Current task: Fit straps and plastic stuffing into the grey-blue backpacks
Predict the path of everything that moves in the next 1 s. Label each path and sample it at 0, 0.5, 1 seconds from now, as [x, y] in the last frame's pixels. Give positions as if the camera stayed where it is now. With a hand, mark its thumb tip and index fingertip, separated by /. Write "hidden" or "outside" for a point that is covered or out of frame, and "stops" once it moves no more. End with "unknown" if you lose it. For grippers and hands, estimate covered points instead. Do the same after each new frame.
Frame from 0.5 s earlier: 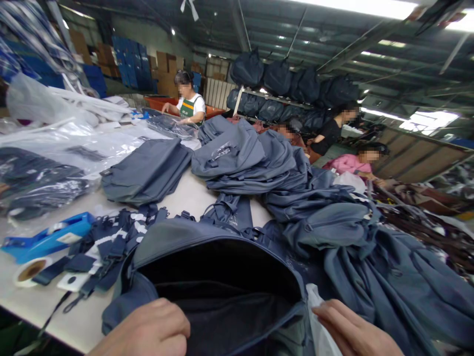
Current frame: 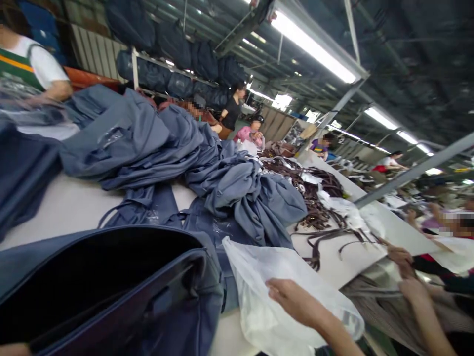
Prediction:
translucent white plastic bag: [285, 297] [271, 294] [283, 290]
right hand: [273, 292]/[268, 297] [240, 344]/[241, 347] [264, 289]/[260, 291]

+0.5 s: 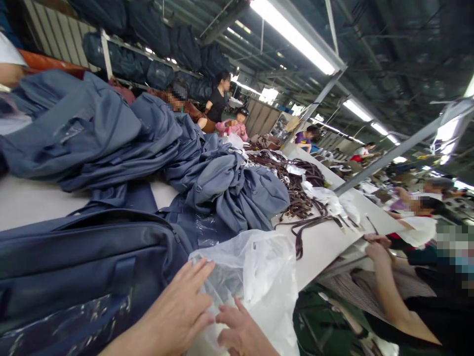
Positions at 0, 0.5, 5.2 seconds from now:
grey-blue backpack: [89, 282] [89, 282] outside
translucent white plastic bag: [248, 292] [261, 286] hidden
left hand: [202, 310]/[204, 310] [200, 260]/[213, 247] unknown
right hand: [218, 347]/[219, 350] [244, 286]/[241, 288] unknown

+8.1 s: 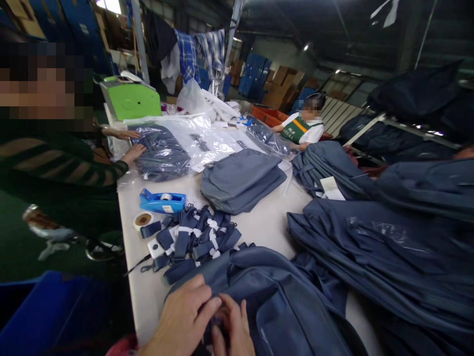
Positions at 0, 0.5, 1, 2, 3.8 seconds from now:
grey-blue backpack: [263, 302] [265, 303] [270, 299] [261, 308] [284, 324]
navy strap with white band: [215, 326] [217, 322] [224, 321] [240, 318] hidden
left hand: [215, 297]/[205, 319] [219, 287]/[209, 319] [228, 284]/[220, 314] [226, 271]/[231, 276] [225, 279]/[229, 287]

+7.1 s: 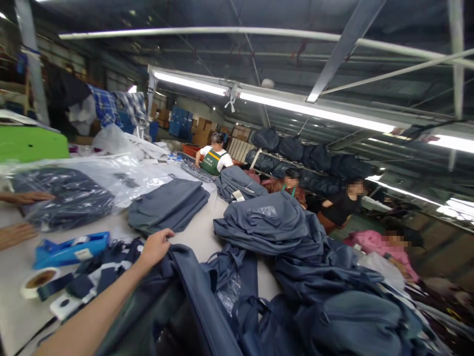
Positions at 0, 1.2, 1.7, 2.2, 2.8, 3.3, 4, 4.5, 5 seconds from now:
grey-blue backpack: [167, 311] [219, 201] [272, 194] [269, 205] [267, 210] stops
grey-blue backpack: [233, 287] [233, 287] [233, 287] [233, 287] [225, 282] [225, 285] [179, 336] [185, 335] outside

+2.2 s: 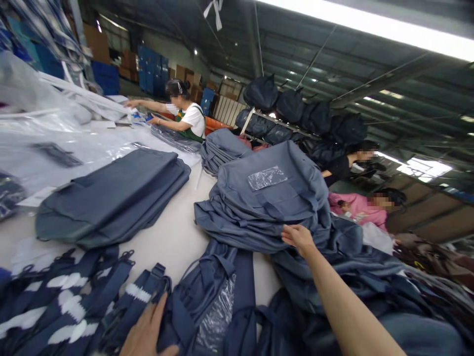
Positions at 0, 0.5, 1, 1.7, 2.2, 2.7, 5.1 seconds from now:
grey-blue backpack: [207, 307] [207, 319] outside outside hidden outside hidden
left hand: [166, 340]/[163, 292] [173, 321]/[192, 299] unknown
right hand: [281, 225]/[281, 227] outside/[240, 312] outside/[223, 332] outside unknown

